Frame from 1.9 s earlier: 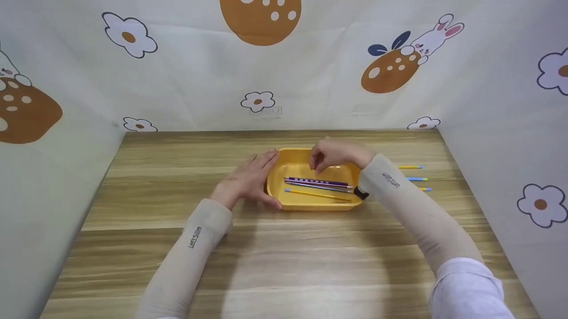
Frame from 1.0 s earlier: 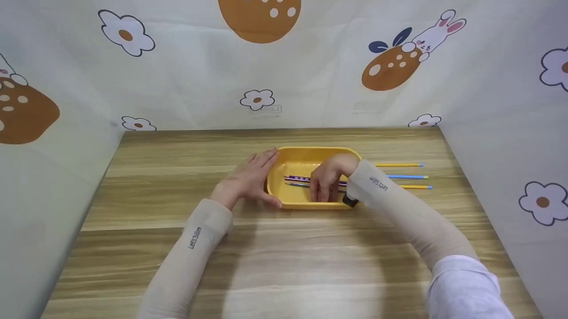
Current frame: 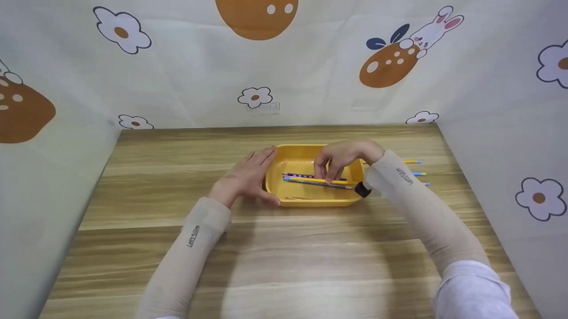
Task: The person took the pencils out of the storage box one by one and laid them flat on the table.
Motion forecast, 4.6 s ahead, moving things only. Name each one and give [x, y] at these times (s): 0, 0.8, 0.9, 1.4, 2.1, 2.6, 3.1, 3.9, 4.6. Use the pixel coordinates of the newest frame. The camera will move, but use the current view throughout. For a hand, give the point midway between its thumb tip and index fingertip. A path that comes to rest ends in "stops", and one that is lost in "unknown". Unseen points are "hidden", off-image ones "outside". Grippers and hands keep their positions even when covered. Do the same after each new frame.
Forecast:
yellow pencil with blue eraser: [319, 181] [363, 174] [369, 175] [392, 183] [404, 192] [402, 195] [403, 195] [415, 196] [415, 196]
right hand: [320, 184] [361, 178] [367, 180] [388, 187] [401, 194] [398, 197] [398, 197] [394, 193] [381, 171]

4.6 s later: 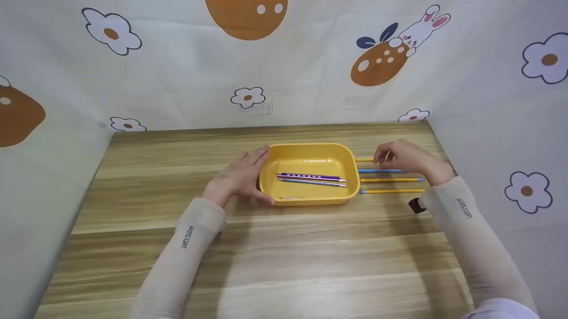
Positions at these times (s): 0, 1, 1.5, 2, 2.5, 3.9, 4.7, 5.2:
natural wood pencil: [307, 198] [307, 198] [305, 199] [307, 198] [314, 189] [374, 185] [395, 197] [398, 202]
right hand: [374, 169] [301, 167] [303, 197] [310, 201] [312, 192] [368, 188] [393, 201] [393, 206]

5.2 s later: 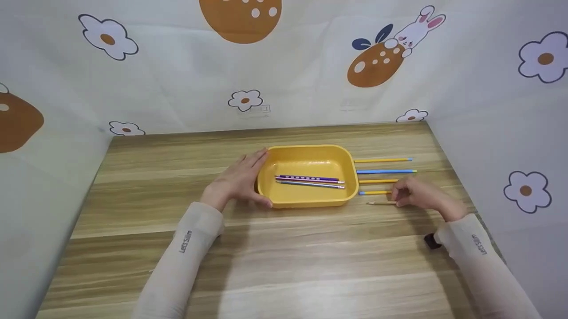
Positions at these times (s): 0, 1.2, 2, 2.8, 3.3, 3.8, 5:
dark red pencil: [309, 180] [309, 180] [309, 180] [309, 180] [309, 180] [309, 180] [306, 199]
purple pencil with pale dots: [307, 177] [307, 177] [307, 177] [307, 177] [307, 177] [307, 177] [303, 197]
right hand: [392, 207] [390, 205] [384, 187] [358, 175] [331, 169] [311, 172] [310, 200]

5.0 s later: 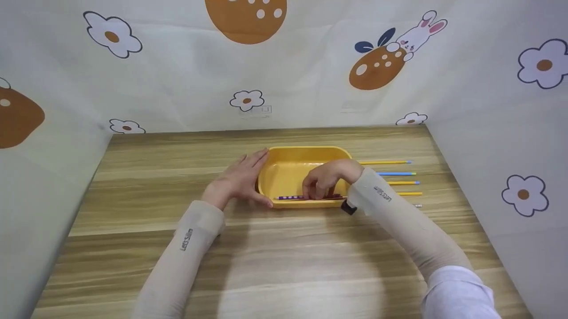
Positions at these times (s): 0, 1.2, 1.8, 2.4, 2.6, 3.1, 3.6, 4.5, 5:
dark red pencil: [311, 198] [324, 169] [352, 157] [376, 149] [379, 148] [381, 145] [380, 146] [378, 155] [377, 154]
purple pencil with pale dots: [304, 198] [306, 184] stops
right hand: [310, 201] [323, 173] [349, 160] [371, 152] [374, 151] [377, 148] [375, 149] [371, 156] [371, 155]

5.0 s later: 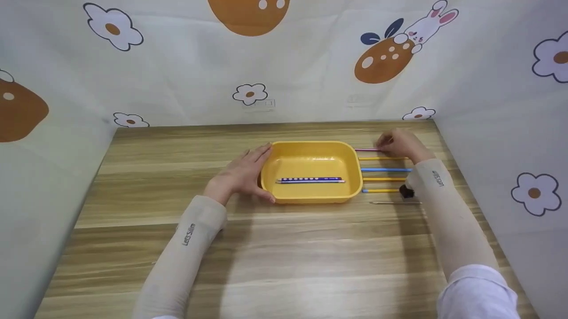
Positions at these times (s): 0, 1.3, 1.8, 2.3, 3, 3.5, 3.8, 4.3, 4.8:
purple pencil with pale dots: [309, 179] [309, 179] [309, 179] [309, 179] [309, 179] [308, 178] [307, 177] [308, 168] [320, 158]
right hand: [376, 151] [354, 148] [335, 153] [318, 169] [310, 182] [311, 181] [309, 178] [309, 169] [322, 159]

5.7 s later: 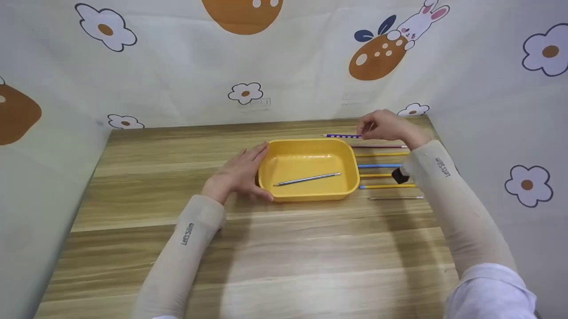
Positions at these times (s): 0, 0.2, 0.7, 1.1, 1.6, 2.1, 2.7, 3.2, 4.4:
purple pencil with pale dots: [358, 136] [364, 132] [372, 128] [373, 133] [374, 138] stops
right hand: [358, 139] [362, 135] [370, 131] [374, 135] [375, 140] [375, 139] [369, 134] [351, 135] [306, 176]

